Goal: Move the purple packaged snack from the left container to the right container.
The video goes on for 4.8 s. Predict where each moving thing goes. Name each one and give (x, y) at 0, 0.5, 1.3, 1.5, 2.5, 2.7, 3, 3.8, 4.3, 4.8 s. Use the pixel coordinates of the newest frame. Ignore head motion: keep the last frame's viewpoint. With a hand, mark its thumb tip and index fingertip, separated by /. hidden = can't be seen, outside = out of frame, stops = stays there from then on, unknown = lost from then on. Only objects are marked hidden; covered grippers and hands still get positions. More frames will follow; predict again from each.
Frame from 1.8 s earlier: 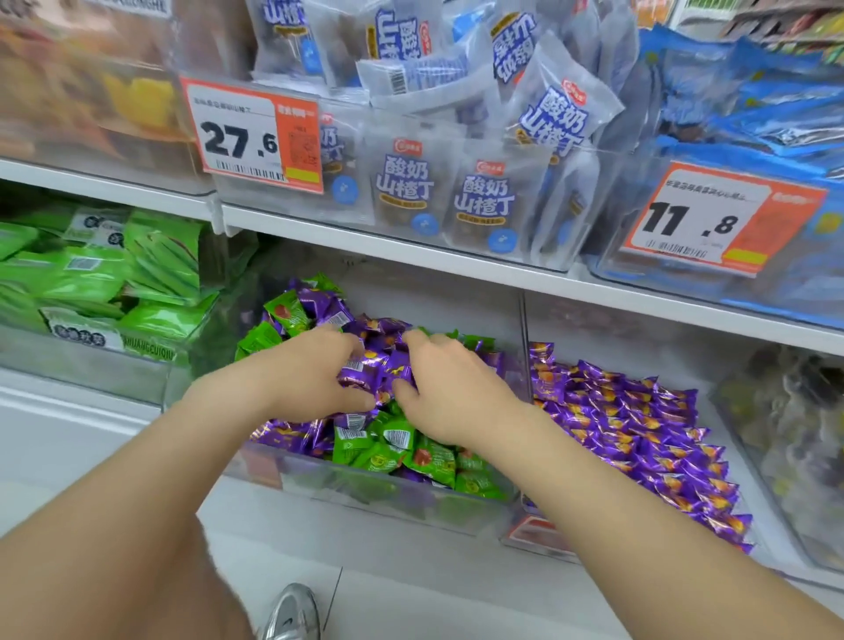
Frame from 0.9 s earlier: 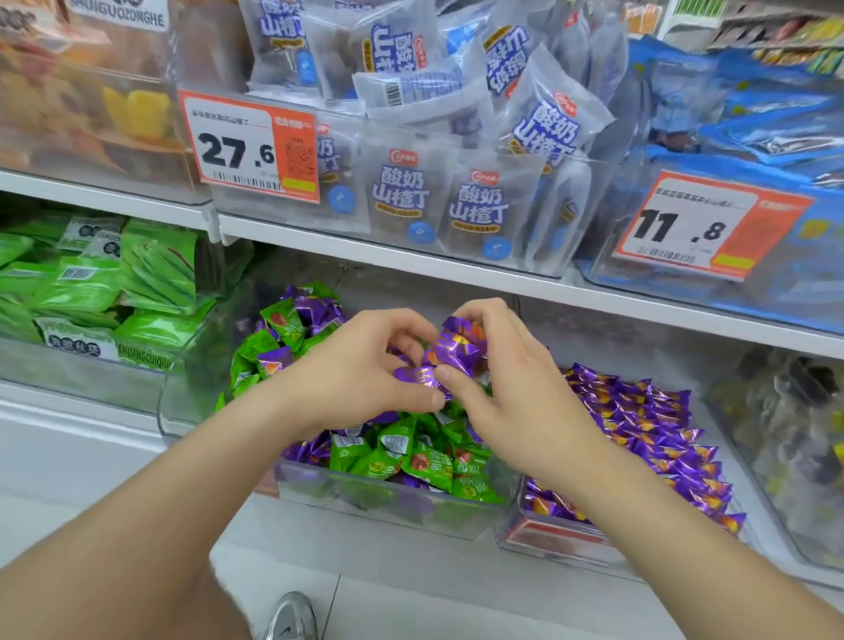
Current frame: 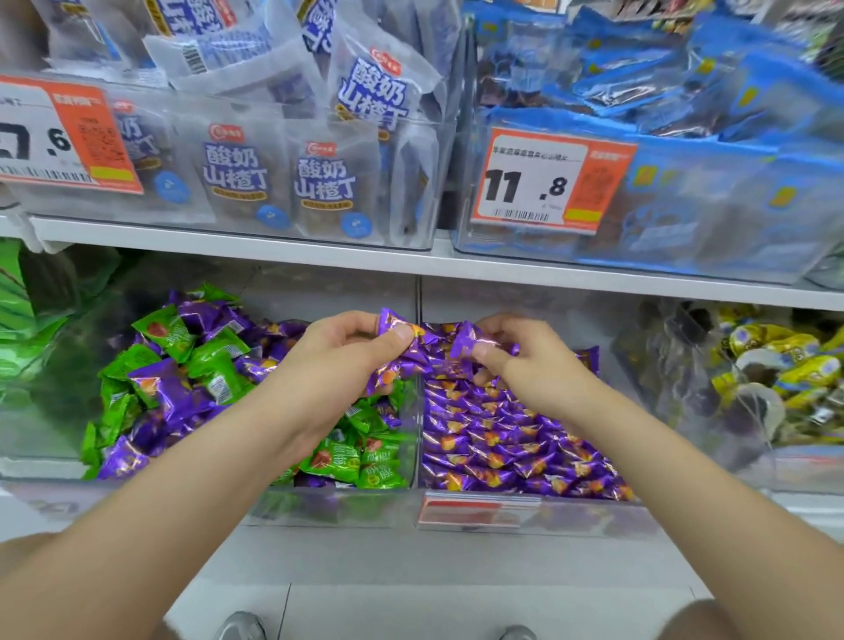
purple snack packet: (468, 343) (460, 346) (458, 372) (455, 374) hidden hidden hidden hidden hidden hidden
purple snack packet: (401, 331) (399, 333) (400, 335) (399, 334) (434, 346) (456, 322) (460, 387) hidden hidden hidden
purple snack packet: (393, 371) (398, 368) (394, 374) (393, 372) (394, 352) (393, 344) (400, 350) (428, 345) (441, 408) (442, 405)
left hand: (406, 330)/(408, 337) (408, 331)/(407, 338) (407, 331)/(401, 339) (406, 331)/(401, 339) (430, 351)/(428, 346) (412, 346)/(410, 320) (414, 358)/(399, 337) (436, 361)/(433, 331) (405, 370)/(415, 365) (396, 373)/(407, 377)
right hand: (480, 344)/(474, 337) (464, 333)/(460, 357) (453, 384)/(459, 357) (454, 378)/(448, 364) (450, 373)/(435, 352) (469, 340)/(466, 319) (465, 396)/(464, 378) (433, 358)/(425, 346) (455, 409)/(443, 395) (450, 408)/(446, 400)

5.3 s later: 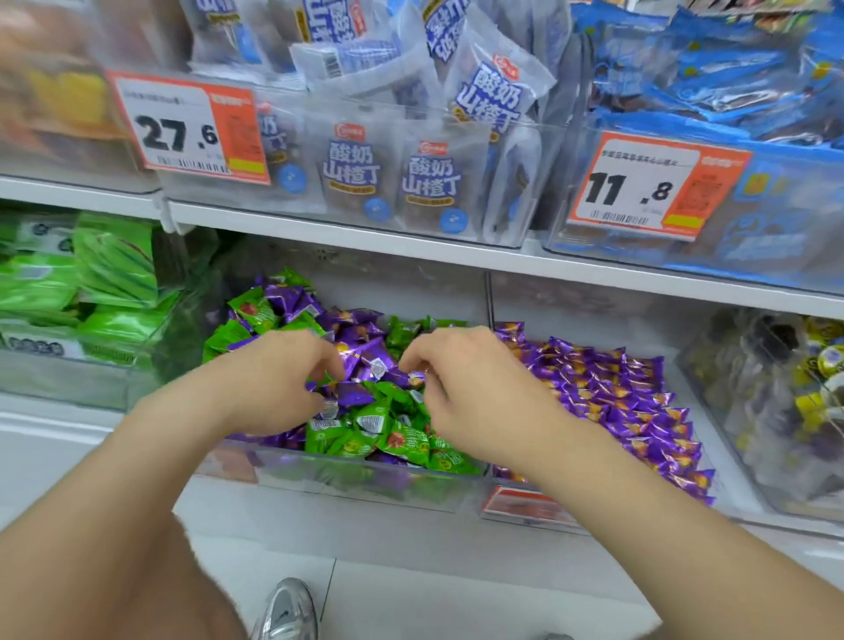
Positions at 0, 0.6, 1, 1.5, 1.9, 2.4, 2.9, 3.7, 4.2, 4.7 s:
purple snack packet: (377, 362) (377, 357) (396, 314) (459, 326) (552, 344) (513, 409) hidden hidden hidden hidden
purple snack packet: (348, 359) (348, 376) (346, 325) (406, 331) (473, 343) (490, 348) (505, 356) (530, 429) (519, 436) hidden
left hand: (320, 394)/(344, 376) (346, 391)/(351, 379) (353, 318)/(335, 336) (411, 301)/(423, 311) (475, 362)/(486, 340) (506, 362)/(495, 336) (516, 372)/(505, 339) (500, 371)/(510, 371) (461, 358)/(473, 361) (346, 356)/(366, 327)
right hand: (442, 382)/(408, 374) (396, 386)/(400, 369) (413, 314)/(401, 321) (484, 321)/(467, 319) (539, 350)/(550, 345) (519, 419)/(517, 399) (544, 333)/(526, 336) (538, 430)/(534, 419) (516, 403)/(524, 407) (436, 362)/(427, 353)

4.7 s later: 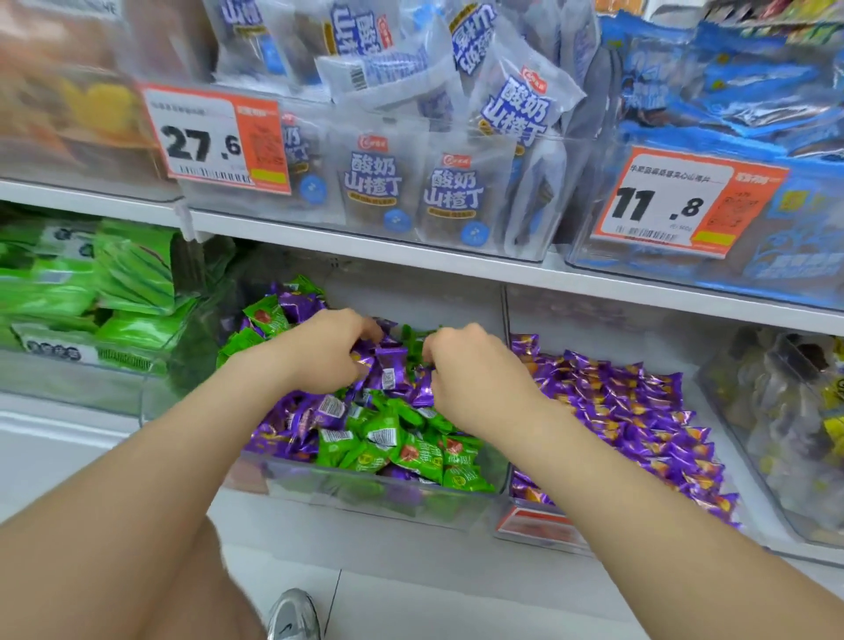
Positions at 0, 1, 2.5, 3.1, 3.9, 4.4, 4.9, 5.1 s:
purple snack packet: (423, 388) (431, 347) (542, 472) (544, 480) (544, 480) hidden hidden hidden
purple snack packet: (390, 368) (399, 360) (517, 354) (548, 363) (590, 383) (537, 479) (529, 482) (539, 485)
purple snack packet: (363, 363) hidden (496, 383) (520, 407) (546, 367) (525, 376) (528, 385) (538, 384)
left hand: (358, 367)/(379, 336) (388, 357)/(389, 347) (505, 350)/(500, 349) (542, 366)/(535, 362) (550, 395)/(568, 342) (537, 403)/(538, 365) (540, 409)/(554, 374) (548, 403)/(548, 365)
right hand: (451, 375)/(441, 366) (443, 348)/(436, 325) (530, 473)/(527, 447) (562, 391)/(552, 360) (579, 405)/(579, 412) (548, 494)/(544, 464) (545, 495)/(549, 485) (594, 386)/(582, 407)

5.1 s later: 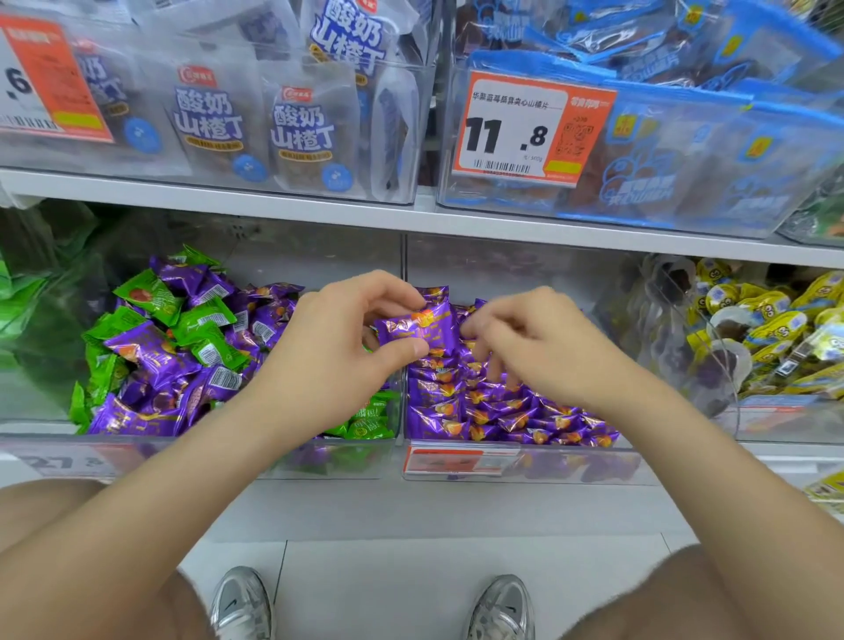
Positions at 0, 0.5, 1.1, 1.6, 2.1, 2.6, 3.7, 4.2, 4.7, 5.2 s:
purple snack packet: (418, 327) (492, 308) (468, 304) hidden hidden hidden hidden hidden hidden hidden
purple snack packet: hidden hidden hidden hidden hidden (261, 317) (347, 325) (422, 285) (447, 312) (502, 300)
purple snack packet: hidden hidden hidden hidden hidden (234, 309) (289, 337) (361, 300) (400, 298) (421, 287)
left hand: (429, 345)/(426, 307) (433, 337)/(413, 284) (417, 325)/(406, 269) (333, 303)/(329, 316) (205, 303)/(187, 268) (217, 323)/(227, 297) (328, 360)/(330, 326) (375, 309)/(381, 262) (432, 312)/(433, 302) (425, 303)/(418, 273)
right hand: (478, 325)/(470, 346) (499, 309)/(502, 305) (488, 300)/(473, 295) (415, 291)/(423, 307) (279, 317)/(286, 289) (257, 344)/(258, 300) (313, 342)/(318, 305) (414, 296)/(419, 283) (434, 312)/(422, 321) (503, 305)/(510, 302)

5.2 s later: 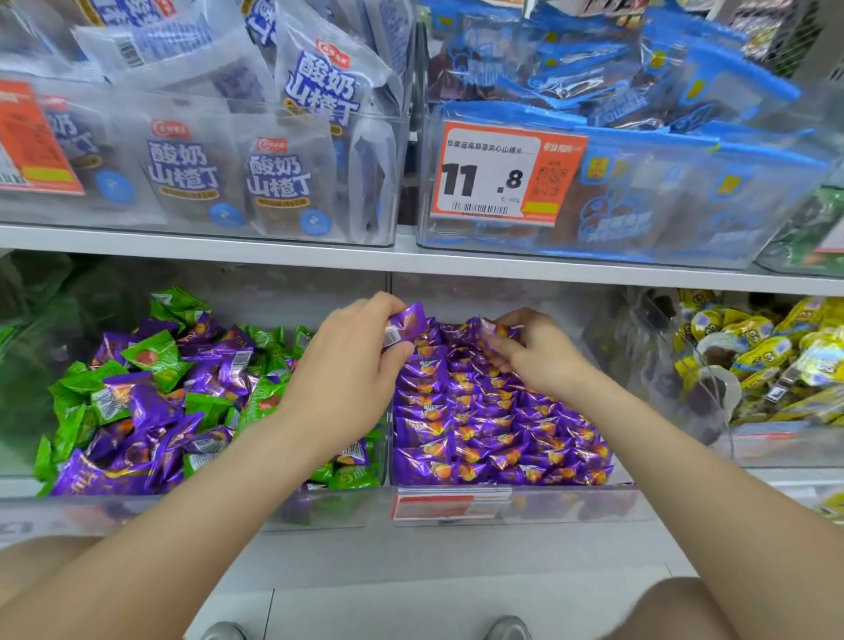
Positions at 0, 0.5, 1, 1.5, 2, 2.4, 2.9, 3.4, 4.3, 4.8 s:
purple snack packet: (489, 331) (465, 332) hidden hidden hidden hidden hidden hidden hidden hidden
purple snack packet: (405, 325) (412, 327) (426, 345) (477, 341) (465, 345) hidden hidden hidden hidden hidden
purple snack packet: (351, 454) (351, 454) (351, 454) (351, 454) (351, 454) (329, 448) (300, 401) (339, 347) (468, 367) hidden
purple snack packet: hidden hidden hidden hidden hidden hidden hidden hidden (413, 331) (447, 318)
left hand: (409, 341)/(401, 311) (417, 339)/(415, 309) (435, 365)/(430, 334) (400, 344)/(409, 340) (375, 333)/(386, 325) (327, 471)/(324, 435) (304, 428)/(317, 403) (342, 427)/(339, 393) (417, 338)/(413, 322) (441, 319)/(427, 324)
right hand: (491, 336)/(497, 332) (464, 341)/(461, 320) (441, 313)/(421, 350) (472, 348)/(470, 331) (470, 351)/(458, 337) (355, 399)/(322, 395) (305, 412)/(313, 404) (356, 345)/(354, 332) (465, 371)/(466, 350) (440, 349)/(427, 309)

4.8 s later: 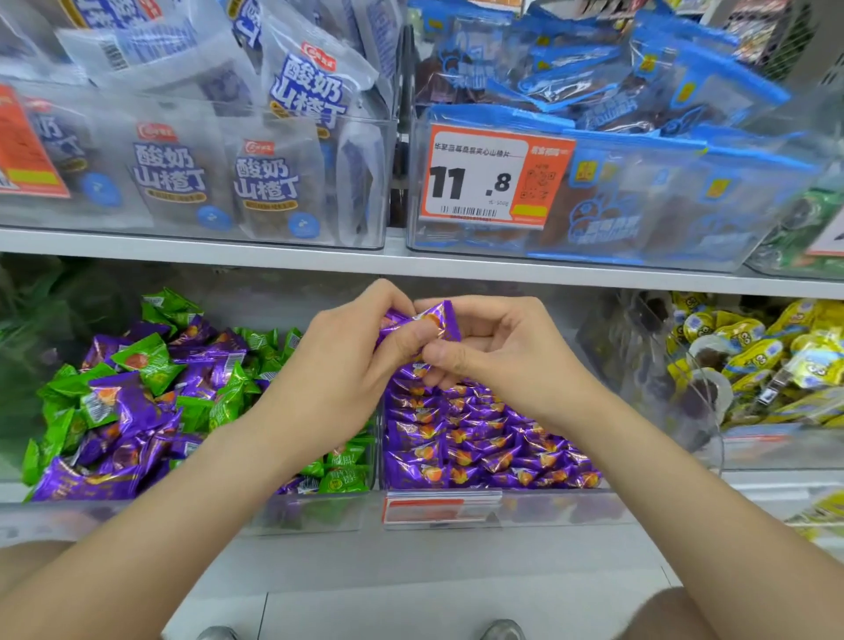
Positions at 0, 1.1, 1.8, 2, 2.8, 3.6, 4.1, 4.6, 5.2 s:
purple snack packet: (437, 321) (458, 384) (457, 389) (454, 388) hidden hidden hidden hidden hidden
purple snack packet: (393, 325) (424, 342) (424, 345) (425, 343) (437, 353) (456, 398) hidden hidden hidden
left hand: (430, 322)/(416, 327) (400, 349)/(448, 315) (398, 352)/(446, 319) (404, 355)/(436, 310) (442, 359)/(438, 346) (394, 363)/(421, 356) (226, 378)/(274, 358) (173, 419)/(190, 405) (146, 477)/(190, 419)
right hand: (429, 352)/(416, 312) (465, 379)/(463, 376) (466, 394)/(482, 346) (466, 384)/(476, 349) (452, 370)/(444, 353) (454, 399)/(452, 385) (345, 375)/(315, 376) (323, 382)/(300, 374) (288, 360)/(283, 360)

